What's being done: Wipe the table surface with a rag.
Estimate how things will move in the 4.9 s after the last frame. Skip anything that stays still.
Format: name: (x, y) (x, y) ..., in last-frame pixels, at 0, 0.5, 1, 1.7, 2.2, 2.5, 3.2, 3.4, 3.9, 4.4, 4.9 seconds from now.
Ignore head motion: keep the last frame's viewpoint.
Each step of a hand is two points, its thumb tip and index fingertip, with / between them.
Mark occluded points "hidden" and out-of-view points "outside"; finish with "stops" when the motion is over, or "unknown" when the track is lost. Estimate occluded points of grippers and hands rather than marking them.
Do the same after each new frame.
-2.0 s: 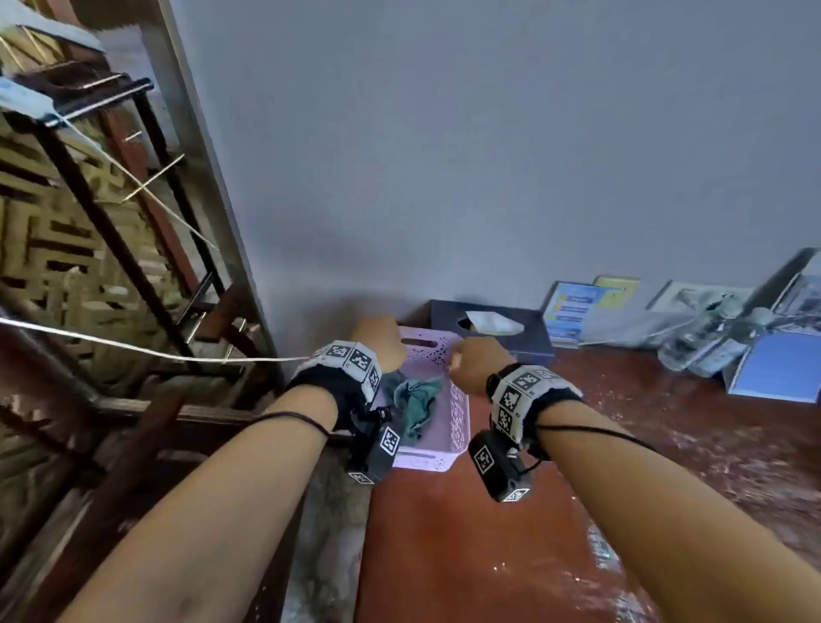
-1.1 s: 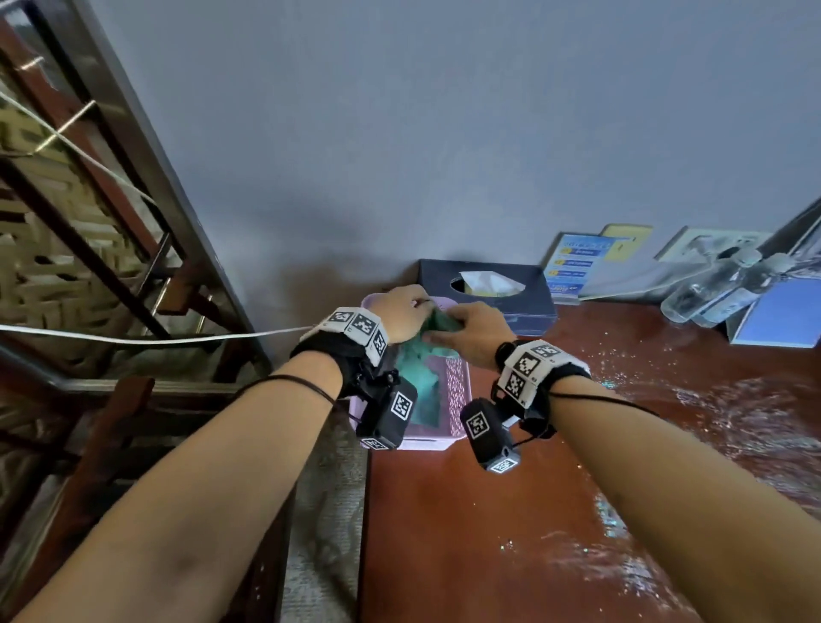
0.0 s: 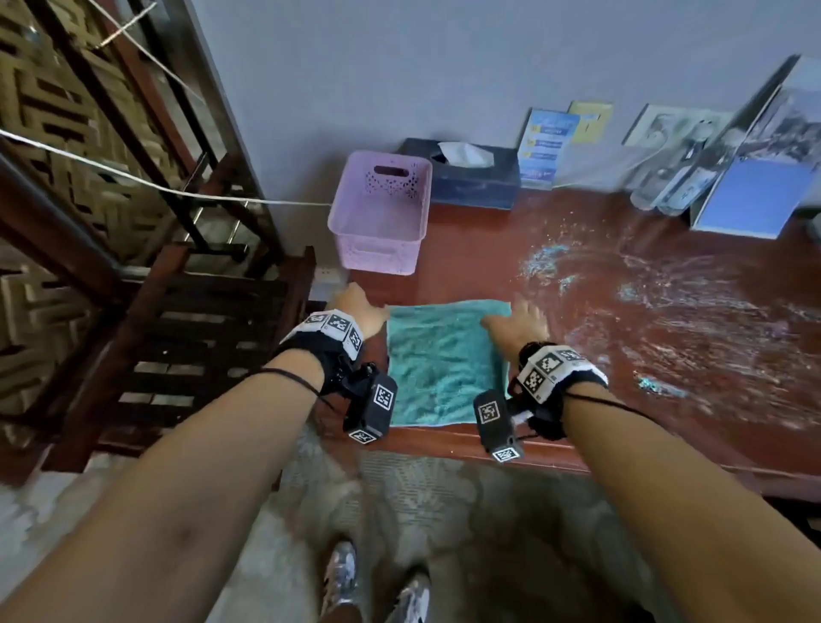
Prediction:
teal rag: (444, 362) (449, 361) (458, 375) (439, 381) (428, 369) (361, 349) (378, 321) (432, 315) (461, 300) (458, 275) (451, 243)
left hand: (388, 312)/(361, 297) (363, 334)/(330, 317) (345, 323)/(341, 322) (340, 319)/(359, 339) (316, 319)/(336, 340) (313, 315)/(331, 328) (319, 282)/(333, 291) (357, 286)/(356, 288) (398, 275)/(344, 300) (396, 269)/(334, 291) (370, 268)/(333, 254)
right hand: (486, 318)/(517, 295) (432, 340)/(448, 314) (439, 361)/(456, 333) (405, 365)/(431, 337) (405, 346)/(426, 320) (326, 342)/(325, 314) (352, 311)/(346, 292) (418, 303)/(422, 279) (440, 291)/(437, 266) (427, 263)/(426, 243) (433, 231)/(428, 216)

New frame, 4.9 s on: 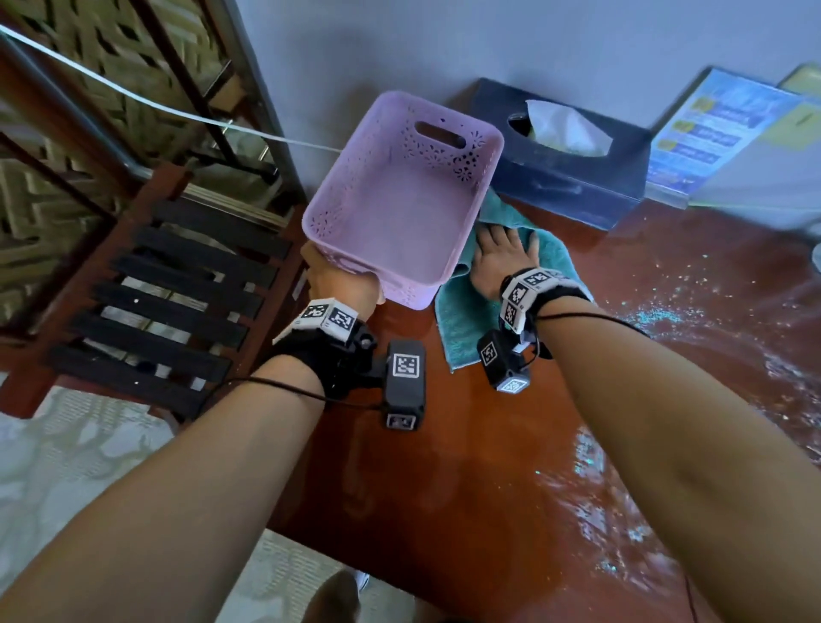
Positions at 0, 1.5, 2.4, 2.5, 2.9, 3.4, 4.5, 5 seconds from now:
teal rag: (498, 270) (512, 260) (554, 302) (555, 303) (540, 375) (510, 482) (567, 595) (601, 601)
purple plastic basket: (405, 195) (393, 200) (436, 213) (427, 214) stops
left hand: (368, 288)/(321, 254) (418, 310)/(356, 296) (400, 288)/(339, 251) (420, 339)/(348, 279) (436, 356)/(364, 290) (423, 403)/(392, 327) (500, 480)/(497, 418) (543, 486)/(524, 428)
right hand: (477, 245)/(478, 217) (498, 240)/(504, 208) (525, 295)/(543, 262) (531, 293)/(553, 264) (506, 365)/(525, 324) (476, 466)/(508, 419) (524, 587)/(562, 537) (542, 573)/(579, 520)

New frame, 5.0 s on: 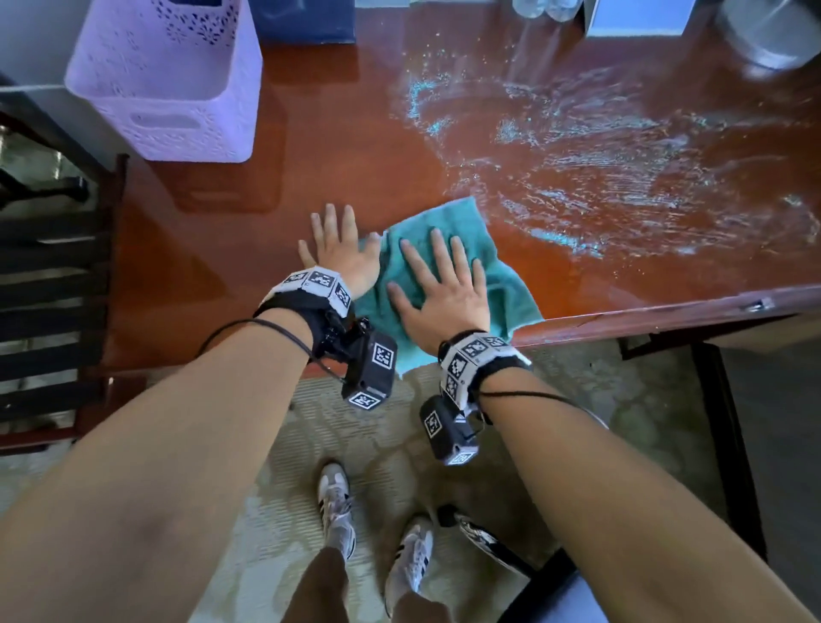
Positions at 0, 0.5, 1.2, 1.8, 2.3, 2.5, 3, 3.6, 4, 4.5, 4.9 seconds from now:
teal rag: (443, 283) (467, 270) (445, 219) (451, 164) (392, 137) (459, 114) (371, 141) (444, 101) (364, 96) (398, 65) (463, 50)
left hand: (372, 233)/(346, 207) (375, 242)/(350, 205) (324, 185)/(300, 149) (313, 162)/(290, 131) (314, 155)/(285, 120) (319, 149)/(293, 116) (278, 142)/(256, 92) (306, 97)/(286, 69) (302, 101)/(281, 61) (348, 75)/(292, 59) (385, 52)/(371, 37)
right hand: (391, 284)/(405, 240) (413, 265)/(429, 225) (406, 189)/(440, 164) (428, 135)/(447, 110) (342, 164)/(324, 143) (419, 109)/(421, 89) (343, 142)/(313, 108) (430, 77)/(438, 51) (335, 77)/(319, 54) (371, 45)/(360, 22) (448, 27)/(464, 6)

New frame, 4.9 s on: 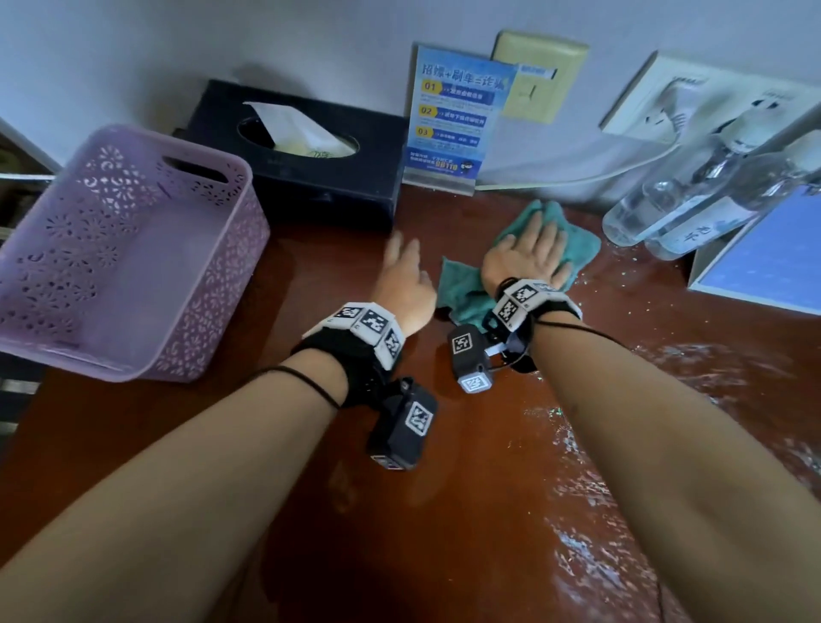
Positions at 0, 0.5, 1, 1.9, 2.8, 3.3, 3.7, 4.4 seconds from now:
teal rag: (523, 263) (521, 256) (456, 269) (557, 264) (526, 309) (620, 376) (612, 445) (598, 539)
left hand: (417, 268)/(410, 235) (428, 266)/(432, 225) (424, 270)/(412, 209) (498, 312)/(481, 239) (471, 306)/(469, 250) (478, 345)/(471, 293) (442, 375)/(441, 327) (423, 452)/(431, 395)
right hand: (511, 239)/(540, 213) (508, 226)/(518, 194) (439, 262)/(421, 211) (548, 233)/(563, 200) (497, 291)/(508, 251) (610, 349)/(630, 321) (597, 417)/(626, 385) (582, 506)/(622, 481)

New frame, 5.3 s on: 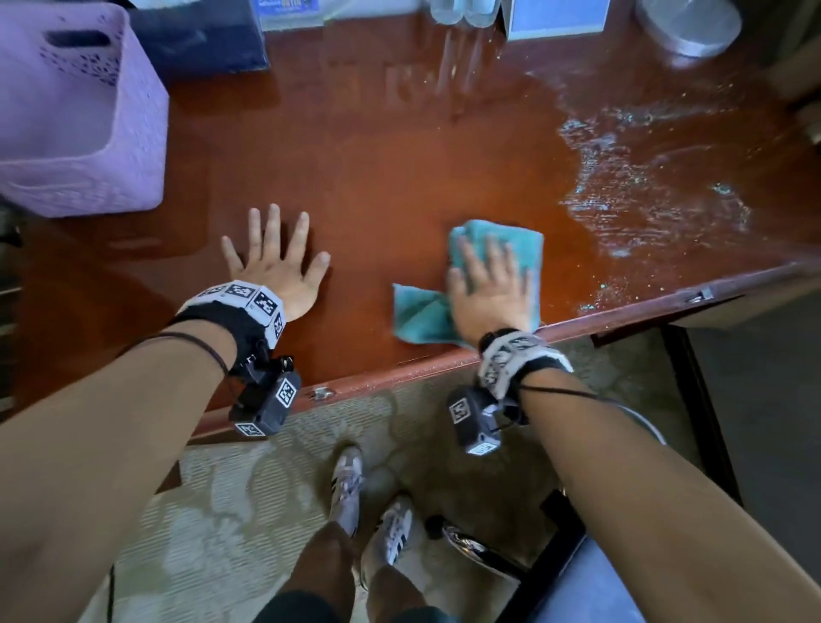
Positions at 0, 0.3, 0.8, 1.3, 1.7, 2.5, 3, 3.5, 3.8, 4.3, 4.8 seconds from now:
teal rag: (481, 285) (478, 288) (409, 307) (322, 306) (501, 290) (603, 261) (568, 250) (491, 235) (583, 200) (477, 182) (443, 168)
left hand: (327, 253)/(305, 216) (329, 267)/(306, 226) (318, 248)/(310, 207) (265, 240)/(265, 205) (386, 243)/(388, 207) (492, 209)/(480, 176) (471, 199)/(456, 167) (441, 174)/(427, 145) (390, 153)/(373, 122) (373, 140)/(361, 114) (381, 144)/(362, 116)
right hand: (458, 271)/(467, 235) (447, 271)/(465, 236) (387, 307)/(397, 264) (276, 293)/(281, 255) (479, 267)/(507, 240) (587, 237)/(595, 203) (546, 229)/(542, 196) (447, 228)/(441, 196) (567, 177)/(587, 157) (456, 155)/(458, 126) (415, 149)/(404, 122)

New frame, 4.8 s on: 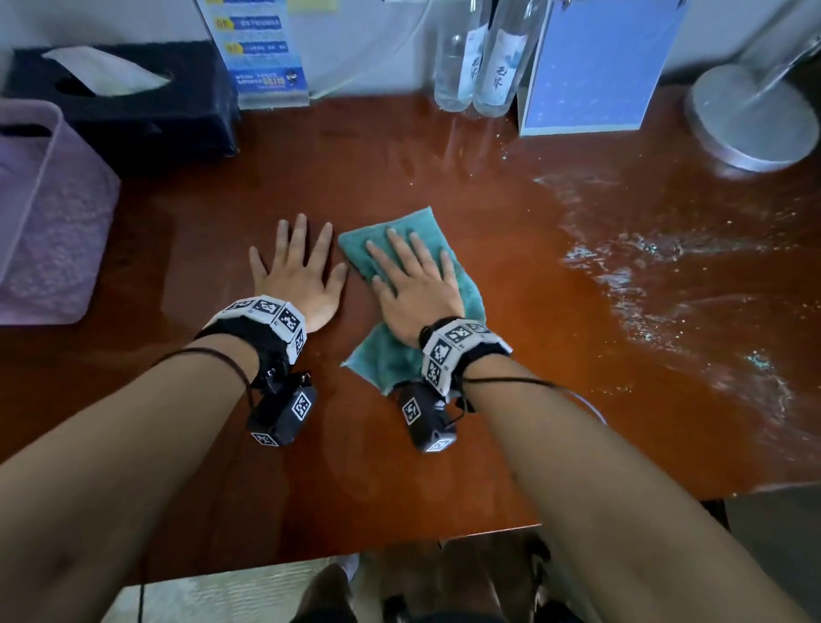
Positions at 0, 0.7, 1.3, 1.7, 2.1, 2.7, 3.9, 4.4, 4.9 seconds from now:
teal rag: (410, 295) (410, 226) (470, 171) (549, 196) (579, 196) (756, 227) (654, 181) (643, 146) (658, 156)
left hand: (342, 262)/(327, 224) (356, 213)/(334, 179) (440, 156)/(436, 124) (500, 181)/(496, 148) (545, 187)/(539, 152) (664, 188)/(648, 155) (568, 161)/(556, 149) (548, 146)/(499, 126) (550, 149)/(499, 129)
right hand: (378, 275)/(373, 238) (367, 213)/(354, 183) (452, 150)/(456, 117) (534, 180)/(545, 148) (567, 175)/(571, 144) (756, 200)/(767, 174) (641, 155)/(636, 128) (637, 121)/(632, 89) (645, 129)/(651, 101)

